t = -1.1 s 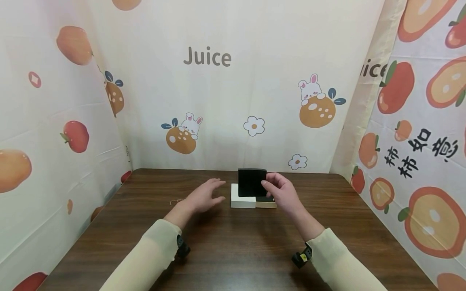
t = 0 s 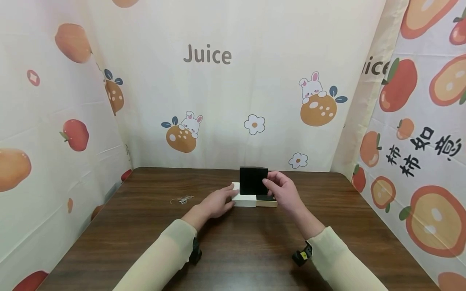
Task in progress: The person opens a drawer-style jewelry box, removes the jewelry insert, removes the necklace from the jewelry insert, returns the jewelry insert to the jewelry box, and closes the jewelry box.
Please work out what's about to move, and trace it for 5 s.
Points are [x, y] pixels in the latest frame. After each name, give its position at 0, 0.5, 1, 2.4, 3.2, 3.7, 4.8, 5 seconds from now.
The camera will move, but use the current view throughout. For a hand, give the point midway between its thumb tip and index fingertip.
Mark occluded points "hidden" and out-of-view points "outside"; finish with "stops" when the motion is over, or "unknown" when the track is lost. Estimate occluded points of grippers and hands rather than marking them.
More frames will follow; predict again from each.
black jewelry insert: [253, 181] [256, 177] [260, 176] [267, 186] [265, 190] [263, 191] stops
right hand: [265, 180] [267, 177] [271, 175] [278, 184] [277, 189] [273, 188] [279, 193] [278, 195]

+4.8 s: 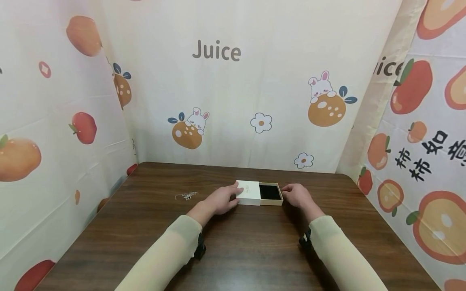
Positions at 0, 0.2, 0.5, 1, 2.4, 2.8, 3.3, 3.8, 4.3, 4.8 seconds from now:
right hand: [284, 193] [283, 195] [283, 196] [281, 197] [278, 197] [277, 197] [277, 197] [276, 197] stops

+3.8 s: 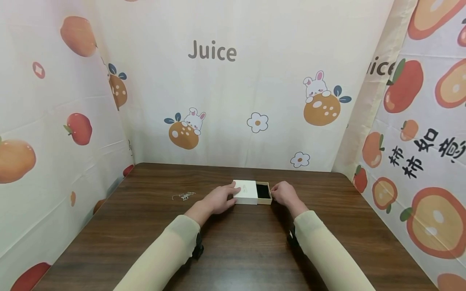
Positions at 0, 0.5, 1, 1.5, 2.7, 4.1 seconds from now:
right hand: [273, 196] [272, 195] [270, 195] [265, 194] [259, 195] [266, 194]

